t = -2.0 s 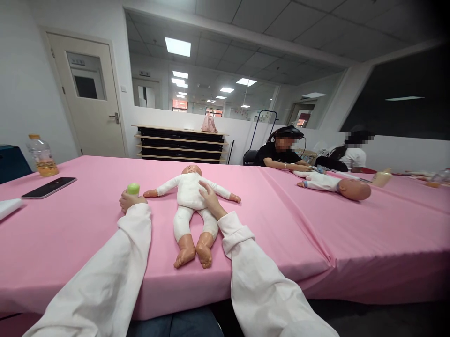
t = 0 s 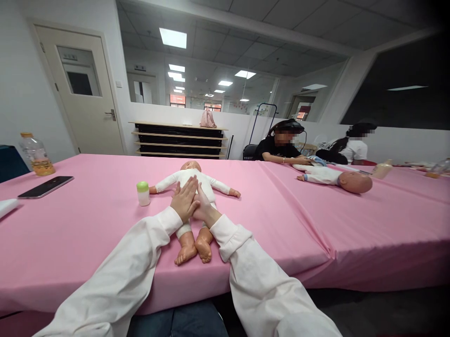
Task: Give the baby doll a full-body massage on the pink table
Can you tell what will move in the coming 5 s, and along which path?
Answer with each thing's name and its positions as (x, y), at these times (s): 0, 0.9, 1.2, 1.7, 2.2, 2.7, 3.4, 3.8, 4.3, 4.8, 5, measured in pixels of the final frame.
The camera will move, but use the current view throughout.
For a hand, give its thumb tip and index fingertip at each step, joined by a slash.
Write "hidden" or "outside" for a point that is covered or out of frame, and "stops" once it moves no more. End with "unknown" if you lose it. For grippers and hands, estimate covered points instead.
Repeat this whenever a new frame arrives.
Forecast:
left hand: (197, 199)/(194, 180) (196, 200)/(194, 181) (197, 200)/(198, 183) (202, 189)/(209, 190) (197, 187)/(202, 188) (197, 198)/(200, 199) (200, 191)/(203, 187) (201, 193)/(200, 195) (202, 198)/(210, 198) (196, 193)/(199, 192) (198, 195)/(198, 198)
right hand: (201, 180)/(177, 184) (203, 179)/(178, 184) (198, 180)/(175, 187) (196, 175)/(189, 175) (197, 178)/(191, 176) (199, 185)/(191, 186) (197, 178)/(193, 172) (203, 185)/(198, 185) (186, 181)/(180, 178) (203, 185)/(200, 181) (203, 187)/(199, 187)

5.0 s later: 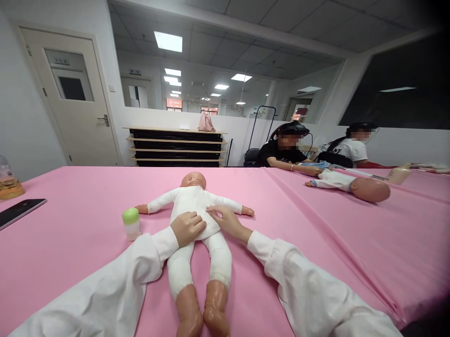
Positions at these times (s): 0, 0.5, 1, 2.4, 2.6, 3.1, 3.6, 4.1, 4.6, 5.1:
left hand: (204, 225)/(203, 227) (206, 228)/(220, 224) (193, 216)/(199, 216) (191, 216)/(198, 214) (195, 219)/(201, 220) (208, 233)/(221, 232) (200, 221)/(209, 219) (210, 234)/(215, 236) (212, 237)/(225, 233) (210, 227)/(209, 222)
right hand: (209, 212)/(204, 211) (193, 200)/(178, 202) (209, 205)/(199, 202) (213, 210)/(202, 207) (213, 217)/(202, 216) (192, 202)/(184, 211) (193, 196)/(184, 200) (195, 214)/(192, 221) (187, 207)/(179, 214) (199, 199)/(190, 199)

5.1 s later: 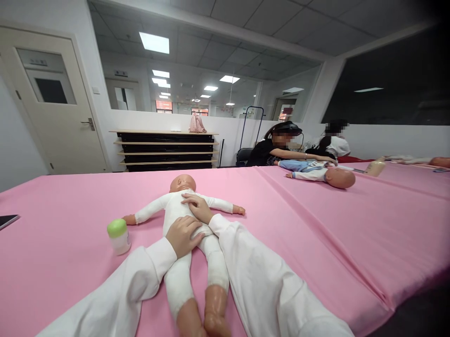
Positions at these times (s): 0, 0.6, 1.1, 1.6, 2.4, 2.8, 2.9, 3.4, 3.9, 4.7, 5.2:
left hand: (203, 232)/(202, 226) (205, 244)/(208, 246) (204, 238)/(216, 229) (201, 239)/(197, 236) (199, 236)/(208, 230) (188, 227)/(184, 214) (186, 227)/(182, 215) (176, 228)/(176, 218) (176, 232)/(176, 219) (172, 206)/(170, 196) (155, 215)/(153, 200)
right hand: (190, 203)/(181, 204) (190, 215)/(180, 221) (179, 205)/(170, 204) (198, 210)/(185, 208) (174, 208)/(166, 203) (188, 203)/(186, 194) (192, 208)/(191, 197) (195, 233)/(195, 216) (196, 238)/(188, 227) (198, 204)/(199, 197) (213, 211)/(212, 198)

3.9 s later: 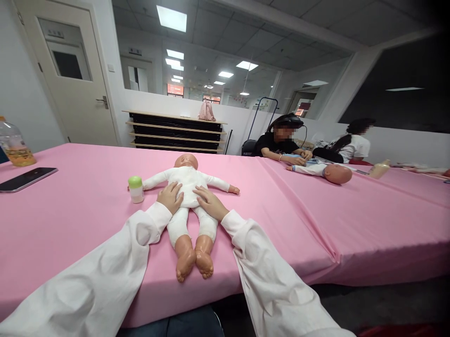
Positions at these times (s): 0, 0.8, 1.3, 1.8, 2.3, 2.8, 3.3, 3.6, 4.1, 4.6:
left hand: (181, 193)/(182, 184) (179, 176)/(178, 168) (165, 180)/(164, 169) (155, 183)/(153, 173) (170, 181)/(172, 172) (175, 176)/(178, 166) (159, 181)/(158, 170) (170, 176)/(172, 164) (167, 178)/(165, 170) (163, 186)/(164, 174)
right hand: (197, 198)/(191, 191) (200, 177)/(202, 173) (213, 183)/(213, 174) (213, 186)/(222, 178) (208, 182)/(208, 175) (202, 181)/(201, 170) (209, 181)/(211, 172) (201, 178)/(201, 168) (209, 184)/(208, 175) (212, 189)/(212, 176)

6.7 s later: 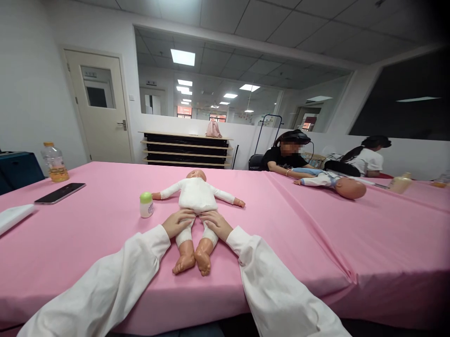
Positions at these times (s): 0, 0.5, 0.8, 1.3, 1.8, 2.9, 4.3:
left hand: (193, 220)/(197, 219) (192, 217)/(195, 214) (193, 223)/(197, 227) (192, 222)/(193, 223) (190, 217)/(193, 215) (198, 187)/(199, 185) (197, 202)/(193, 202)
right hand: (205, 221)/(199, 220) (205, 218)/(199, 214) (202, 228)/(197, 230) (201, 228)/(196, 227) (204, 222)/(197, 223) (205, 191)/(201, 188) (204, 208)/(202, 206)

